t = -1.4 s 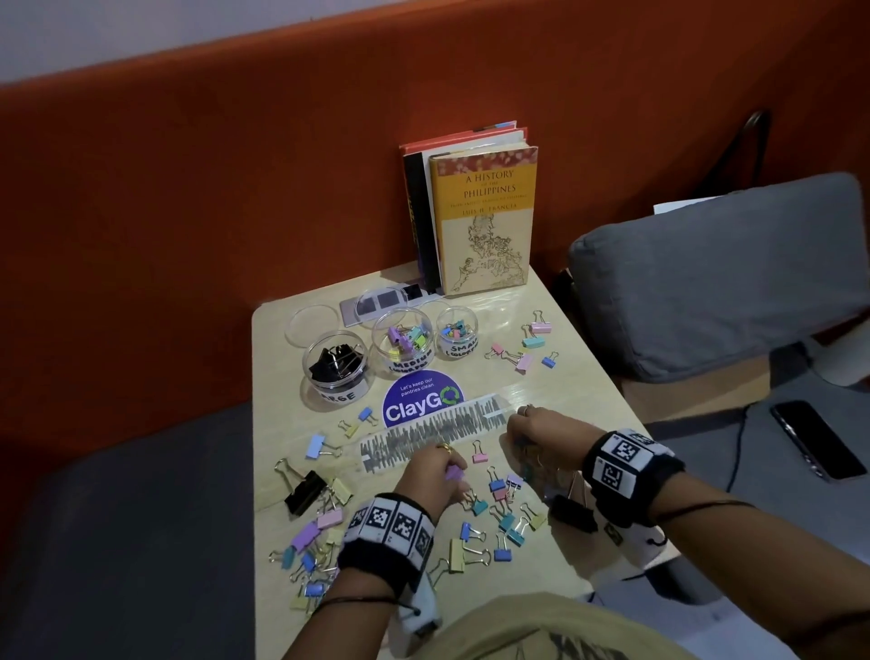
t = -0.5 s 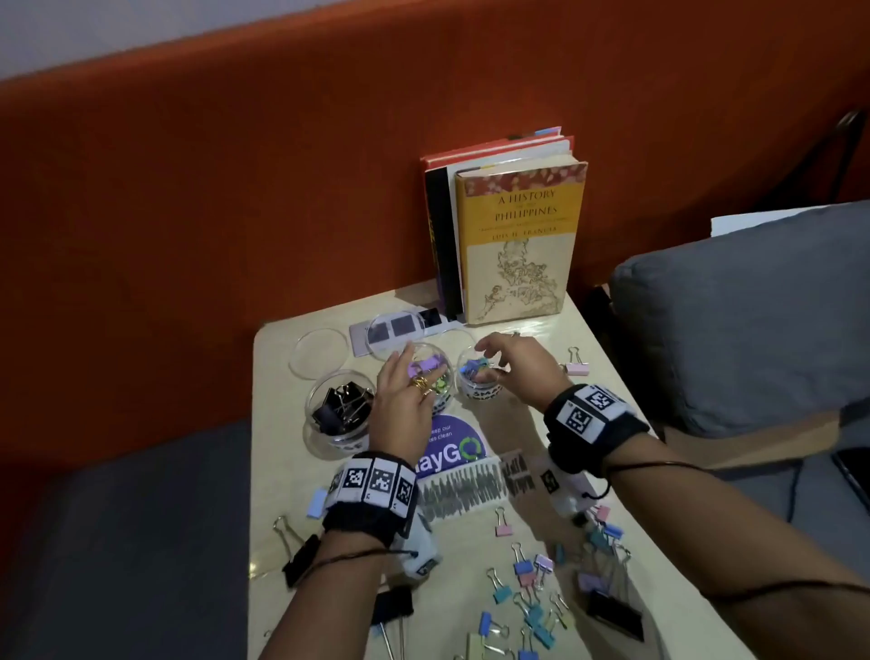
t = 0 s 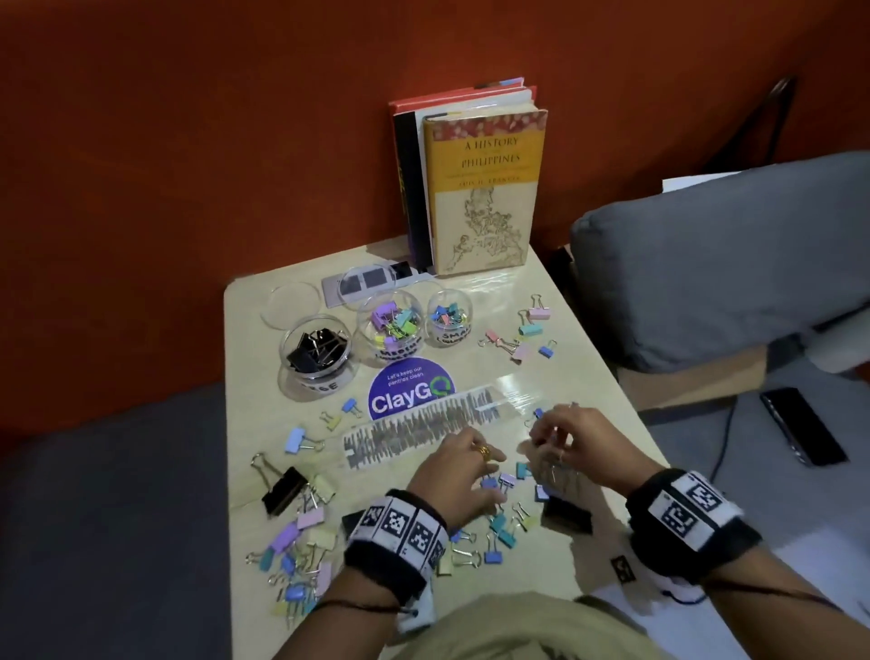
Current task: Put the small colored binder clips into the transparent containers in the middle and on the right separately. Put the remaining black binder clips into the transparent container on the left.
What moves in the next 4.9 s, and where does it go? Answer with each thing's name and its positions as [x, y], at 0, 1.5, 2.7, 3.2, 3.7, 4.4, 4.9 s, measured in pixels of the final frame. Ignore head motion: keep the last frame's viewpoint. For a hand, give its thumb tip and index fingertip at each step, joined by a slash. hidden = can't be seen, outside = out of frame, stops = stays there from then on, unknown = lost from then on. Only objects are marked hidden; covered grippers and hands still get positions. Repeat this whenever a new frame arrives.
pale pink binder clip: [507, 480] [444, 436] hidden hidden hidden hidden hidden
large black binder clip: [567, 514] [523, 437] [483, 343] [305, 349] [306, 353] [308, 353] [313, 350]
left hand: [507, 491]/[506, 461] [444, 427]/[448, 422] [395, 336]/[356, 277] [333, 376]/[278, 318] [330, 379]/[287, 325] [330, 380]/[287, 324] [334, 384]/[280, 317]
right hand: [544, 451]/[533, 442] [521, 458]/[519, 430] [481, 361]/[468, 330] [322, 345]/[298, 337] [321, 356]/[300, 330] [315, 364]/[323, 339] [314, 354]/[312, 337]

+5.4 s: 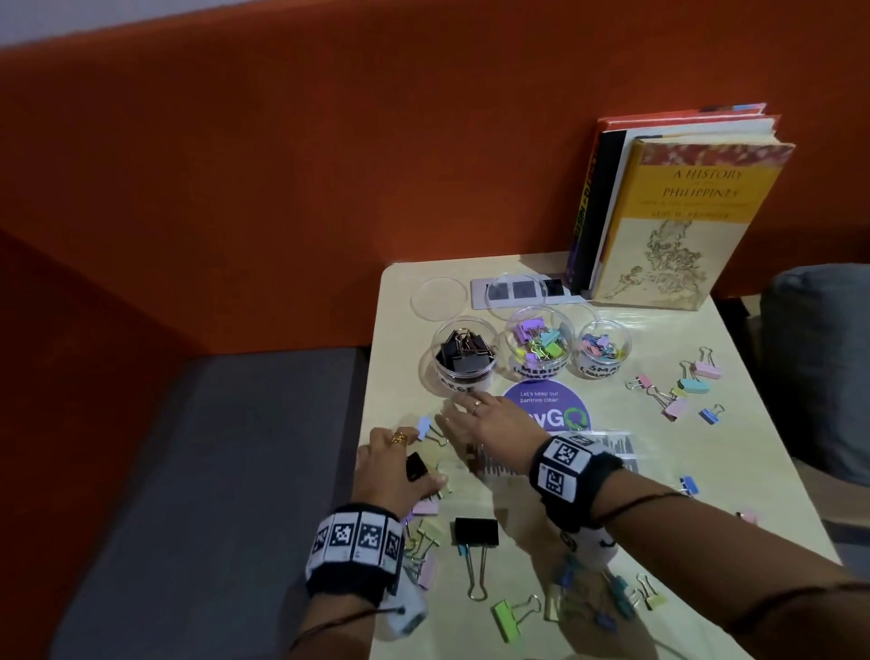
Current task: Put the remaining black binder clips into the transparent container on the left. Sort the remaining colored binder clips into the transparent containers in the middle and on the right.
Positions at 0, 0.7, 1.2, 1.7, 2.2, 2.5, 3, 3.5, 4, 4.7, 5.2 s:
large black binder clip: [416, 467] [429, 416] [482, 338] [480, 318] [481, 331] [477, 304] [470, 329] [462, 334] [468, 337] [480, 338] [480, 338]
small blue binder clip: hidden hidden [547, 394] [614, 337] hidden hidden hidden hidden hidden hidden hidden
pink binder clip: [426, 506] [426, 506] [426, 506] [426, 506] [426, 506] [426, 506] [426, 506] [426, 506] [424, 508] [422, 510] [446, 473]
left hand: [442, 475]/[416, 434] [437, 422]/[429, 396] [484, 344]/[480, 318] [489, 319]/[469, 326] [500, 350]/[473, 329] [493, 313]/[465, 307] [464, 342]/[456, 330] [458, 347]/[451, 321] [463, 341]/[448, 344] [434, 507]/[424, 466] [444, 504]/[435, 479]
right hand: [476, 429]/[445, 406] [503, 421]/[480, 412] [541, 402]/[537, 393] [610, 332]/[611, 326] [541, 341]/[534, 328] [510, 341]/[497, 320] [504, 355]/[478, 319] [473, 357]/[474, 332] [477, 359]/[474, 333] [582, 536]/[560, 506] [592, 522]/[581, 512]

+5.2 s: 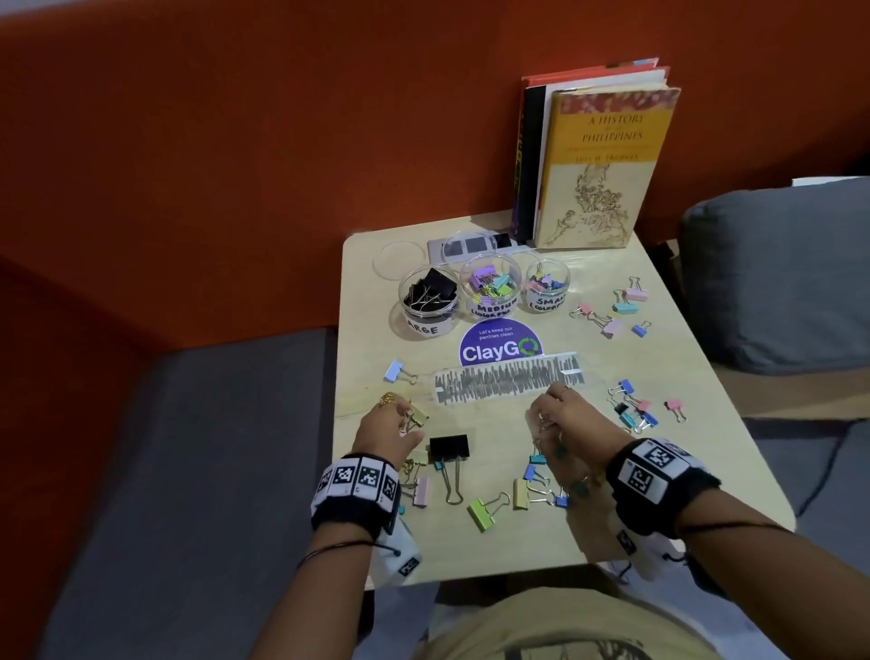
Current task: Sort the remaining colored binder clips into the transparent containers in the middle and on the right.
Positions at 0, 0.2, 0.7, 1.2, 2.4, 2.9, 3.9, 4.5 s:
pink binder clip: [416, 396] [424, 379] [443, 336] [505, 269] hidden hidden hidden hidden
small teal binder clip: hidden hidden hidden [560, 402] [543, 372] [558, 264] hidden hidden
left hand: [419, 432]/[409, 412] [418, 429]/[407, 423] [454, 329]/[451, 313] [488, 268]/[488, 257] [489, 309]/[493, 299] [491, 310]/[496, 294] [563, 515]/[564, 452] [542, 469]/[534, 463]
right hand: [547, 426]/[538, 420] [545, 407]/[545, 413] [563, 425]/[545, 423] [571, 395]/[559, 393] [560, 373]/[556, 369] [567, 273]/[565, 270] [621, 452]/[612, 439] [619, 467]/[599, 446]

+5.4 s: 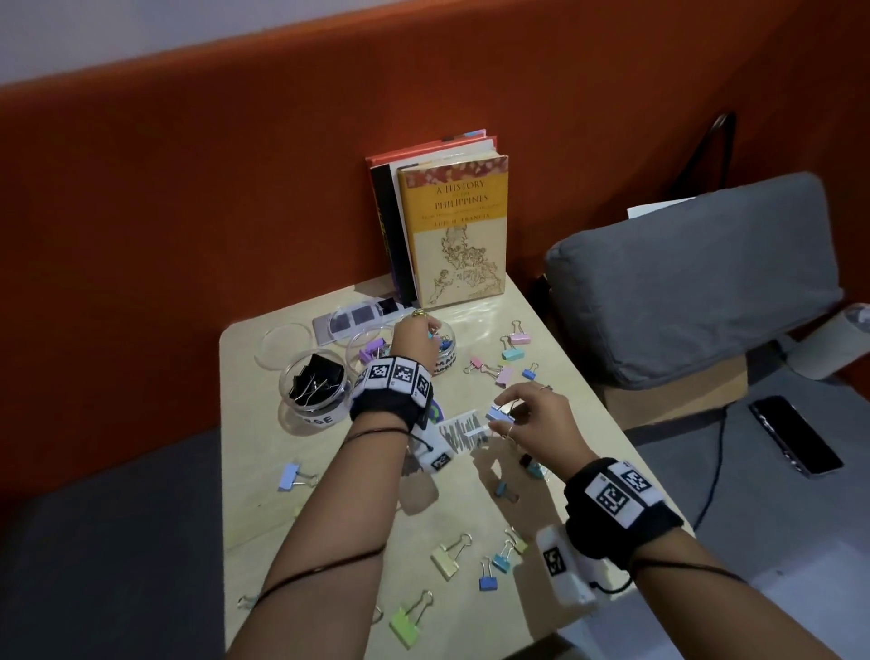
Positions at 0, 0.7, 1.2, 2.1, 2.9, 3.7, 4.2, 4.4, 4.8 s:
light blue binder clip: [499, 414] [388, 353] [386, 368] hidden hidden hidden hidden hidden hidden
pale yellow binder clip: [444, 561] [444, 561] [451, 569] [406, 370] [384, 352] hidden hidden hidden hidden
small teal binder clip: [500, 489] [500, 489] [500, 489] [500, 489] [500, 489] [460, 389] [440, 338] [439, 338] hidden
small blue binder clip: [526, 436] [526, 436] [526, 436] [526, 436] [526, 436] [514, 427] [507, 422] [496, 377] [434, 337]
left hand: [434, 336]/[434, 326] [388, 479]/[395, 469] [475, 587]/[467, 537] [416, 371]/[416, 355] [393, 375]/[388, 365] [497, 475]/[496, 455] [444, 341]/[441, 325] [453, 355]/[427, 308] [437, 361]/[416, 317]
right hand: [491, 426]/[496, 408] [388, 361]/[375, 340] [520, 452]/[515, 445] [518, 481]/[498, 467] [532, 481]/[517, 474] [526, 454]/[509, 434] [519, 428]/[506, 418] [499, 383]/[490, 371] [438, 337]/[428, 334]

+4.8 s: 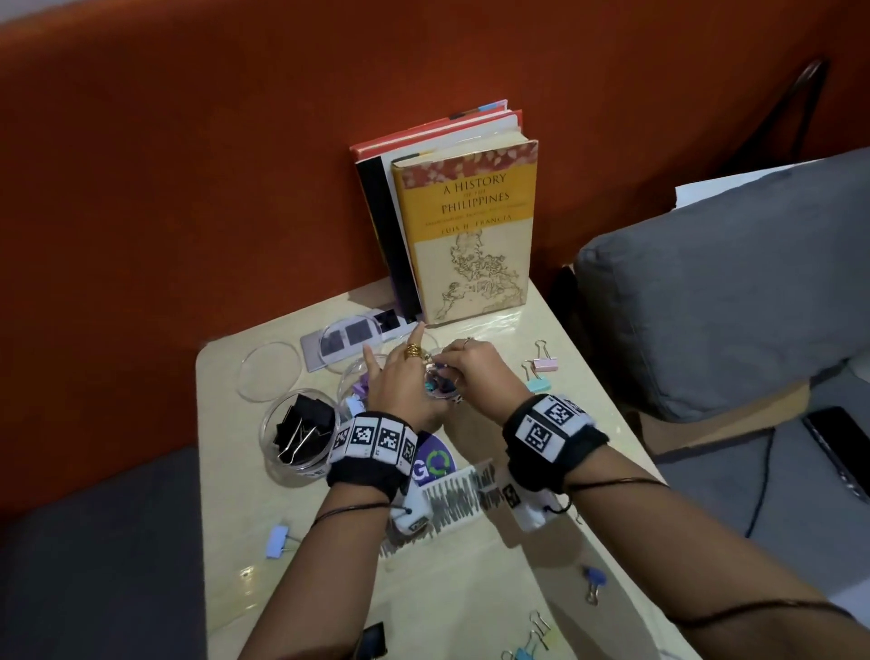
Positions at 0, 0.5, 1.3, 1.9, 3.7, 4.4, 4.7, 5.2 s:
pink binder clip: [527, 415] [527, 415] [517, 432] [373, 398] [378, 394] hidden hidden hidden
mint green binder clip: [538, 385] [536, 388] [533, 393] [449, 375] hidden hidden hidden hidden
purple binder clip: outside outside outside outside outside outside [318, 567] [356, 381]
small pink binder clip: [494, 397] [494, 397] hidden hidden hidden hidden hidden [482, 427]
left hand: [448, 398]/[421, 340] [491, 401]/[488, 362] [530, 439]/[519, 407] [397, 398]/[347, 383] [288, 564]/[295, 536] outside/[307, 650] [323, 562]/[321, 549] [349, 383]/[349, 377]
right hand: [449, 373]/[437, 366] [544, 389]/[526, 353] [540, 401]/[524, 381] [452, 381]/[438, 364] [506, 441]/[495, 428] [498, 455]/[481, 449] [502, 462]/[486, 463] [478, 432]/[479, 431]

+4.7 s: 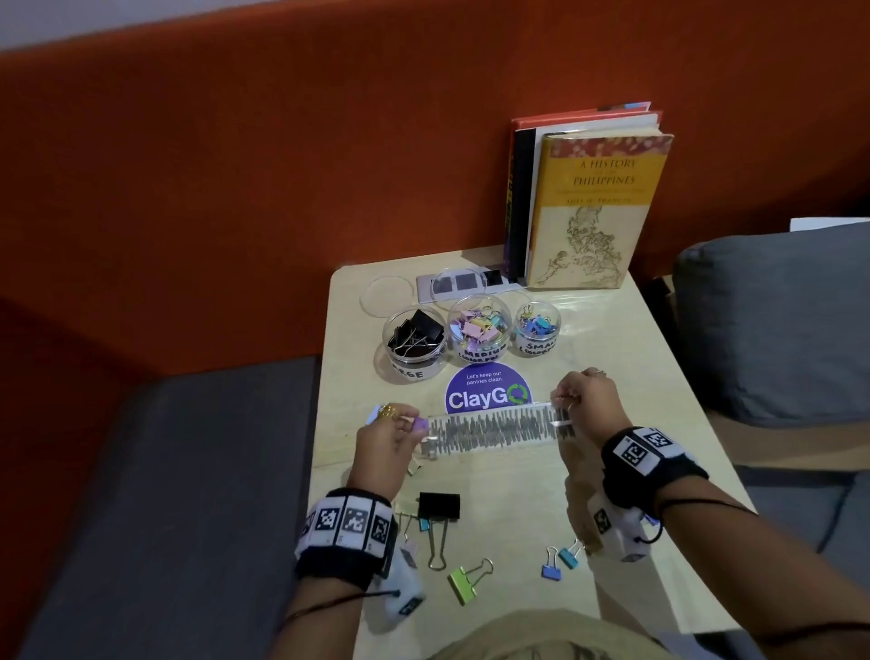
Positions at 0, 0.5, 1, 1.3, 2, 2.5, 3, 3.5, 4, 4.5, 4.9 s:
purple binder clip: [419, 426] [470, 304] hidden hidden hidden hidden hidden hidden hidden hidden hidden
small pink binder clip: hidden [566, 367] [534, 308] hidden hidden hidden hidden hidden hidden hidden hidden
small blue and teal binder clips: [559, 566] [559, 566] [559, 566] [559, 566] [559, 566] [549, 504] [540, 447] [532, 395] [541, 309] hidden hidden
small blue binder clip: [647, 513] [647, 513] [647, 513] [647, 513] [647, 513] [631, 506] [608, 480] [599, 432] [591, 386] [583, 342] [537, 316]
left hand: [420, 427]/[420, 417] [463, 304]/[462, 303] [503, 332]/[478, 299] [484, 321]/[472, 280] [573, 596]/[587, 523] [573, 550]/[571, 525] [538, 488]/[543, 486] [532, 402]/[545, 399] [539, 311]/[544, 302] [537, 340]/[521, 306] [524, 362]/[508, 278]
right hand: [574, 407]/[560, 404] [561, 372]/[562, 371] [525, 303]/[528, 299] [556, 331]/[552, 323] [644, 489]/[627, 459] [637, 521]/[620, 506] [618, 489]/[600, 464] [611, 506]/[594, 494] [600, 458]/[586, 455] [570, 351]/[569, 334] [540, 318]/[531, 299]

